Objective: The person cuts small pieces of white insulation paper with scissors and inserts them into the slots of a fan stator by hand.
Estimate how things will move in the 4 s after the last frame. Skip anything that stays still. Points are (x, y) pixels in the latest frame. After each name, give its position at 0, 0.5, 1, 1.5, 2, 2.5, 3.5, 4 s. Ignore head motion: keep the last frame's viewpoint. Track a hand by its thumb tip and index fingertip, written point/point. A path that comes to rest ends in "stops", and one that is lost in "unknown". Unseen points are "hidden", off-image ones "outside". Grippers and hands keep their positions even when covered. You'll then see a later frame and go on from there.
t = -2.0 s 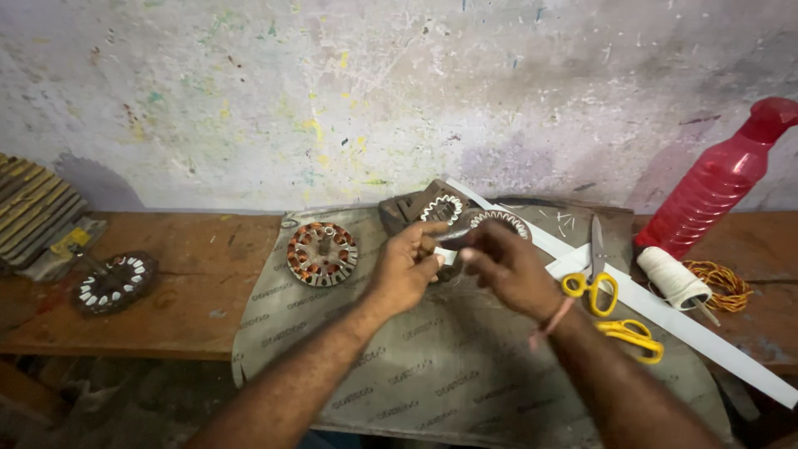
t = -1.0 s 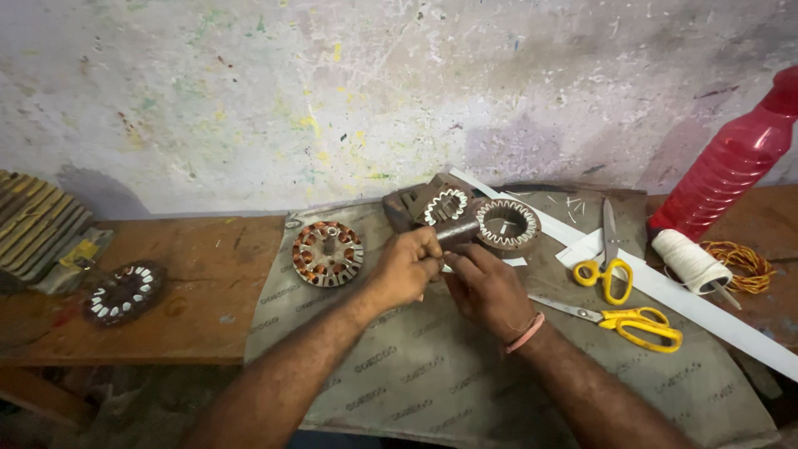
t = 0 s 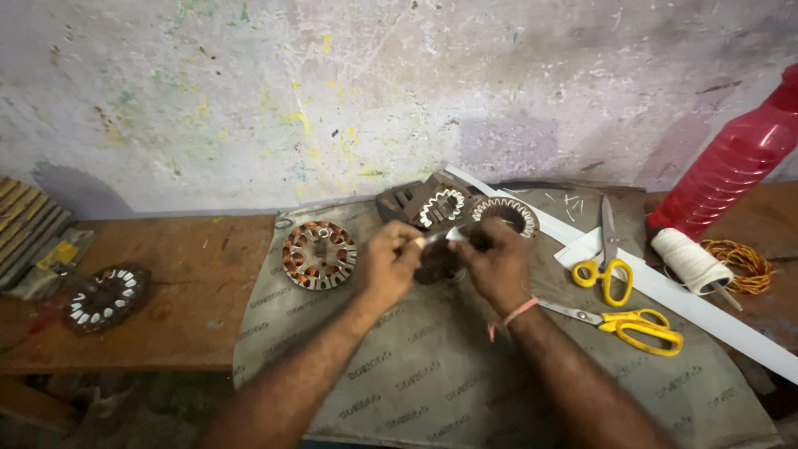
left hand: (416, 246)/(418, 242) (409, 242)/(409, 240) (408, 249)/(409, 246) (409, 248)/(408, 246) (411, 250)/(410, 247) (405, 185)/(404, 181) (419, 202)/(428, 199) (424, 204)/(433, 201)
right hand: (453, 247)/(460, 237) (447, 223)/(453, 224) (448, 218)/(451, 221) (438, 227)/(446, 221) (442, 223)/(459, 222) (450, 232)/(458, 234) (455, 258)/(453, 221) (452, 264)/(453, 222)

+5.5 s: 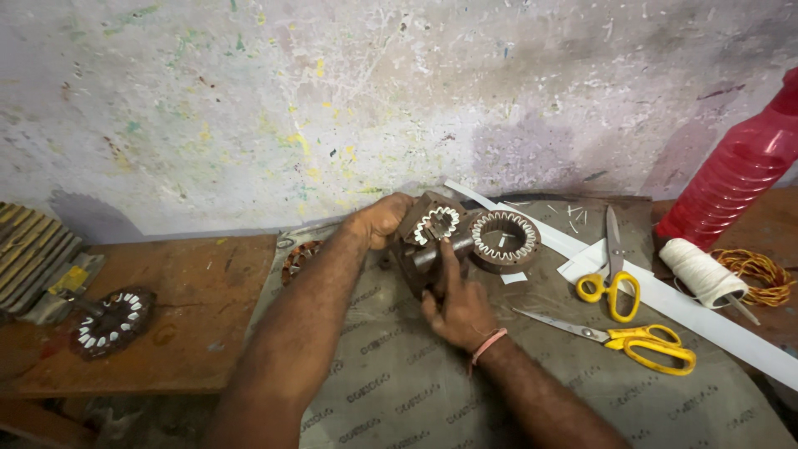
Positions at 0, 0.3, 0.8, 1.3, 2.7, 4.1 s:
yellow-handled scissors with broad dark blades: (615, 264) (615, 264) (615, 264) (615, 264) (638, 262) (634, 276)
left hand: (427, 217)/(438, 222) (427, 216)/(441, 218) (428, 214)/(438, 223) (432, 214)/(443, 221) (466, 326)/(458, 326) (508, 296)/(508, 285)
right hand: (429, 296)/(451, 239) (441, 285)/(447, 239) (445, 285)/(445, 240) (442, 280)/(448, 237) (618, 279)/(622, 264) (517, 304)/(527, 298)

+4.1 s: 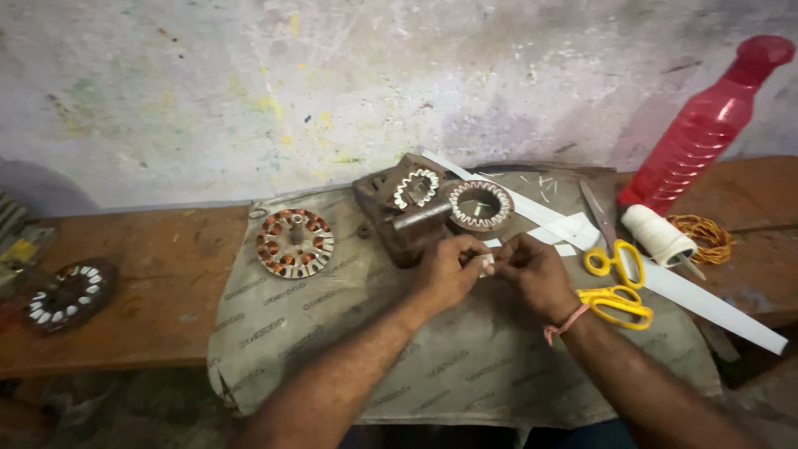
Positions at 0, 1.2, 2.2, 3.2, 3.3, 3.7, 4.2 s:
yellow-handled scissors with shiny narrow blades: (582, 296) (582, 296) (582, 296) (589, 276) (590, 274) (590, 274) (572, 280)
small white insulation paper piece: (486, 263) (495, 272) (498, 274) (502, 267) stops
left hand: (485, 256)/(485, 246) (487, 259)/(492, 220) (489, 261)/(493, 244) (486, 263)/(494, 252) (484, 262)/(491, 253) (487, 270)/(484, 251) (486, 269)/(492, 218)
right hand: (493, 265)/(502, 259) (502, 261)/(489, 251) (506, 264)/(494, 260) (527, 271)/(511, 261) (545, 261)/(529, 245) (558, 251)/(558, 239) (536, 255)/(535, 246)

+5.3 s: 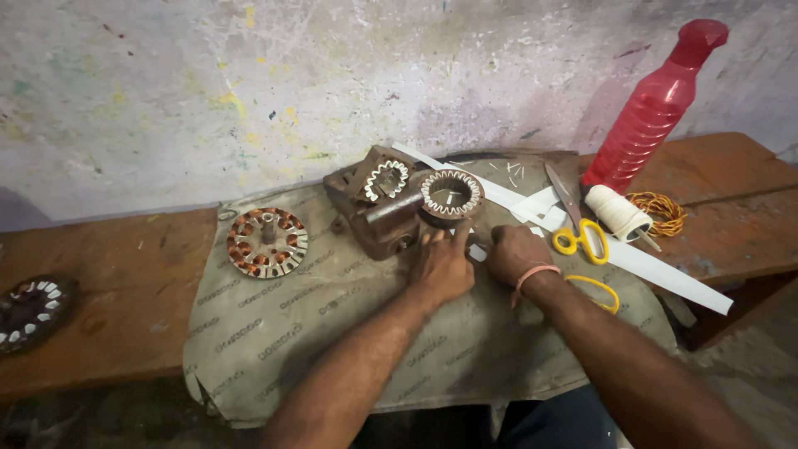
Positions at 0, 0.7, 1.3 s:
yellow-handled scissors with shiny narrow blades: (551, 274) (554, 257) (552, 260)
right hand: (493, 249)/(496, 247) (497, 256)/(483, 242) (494, 263)/(480, 249)

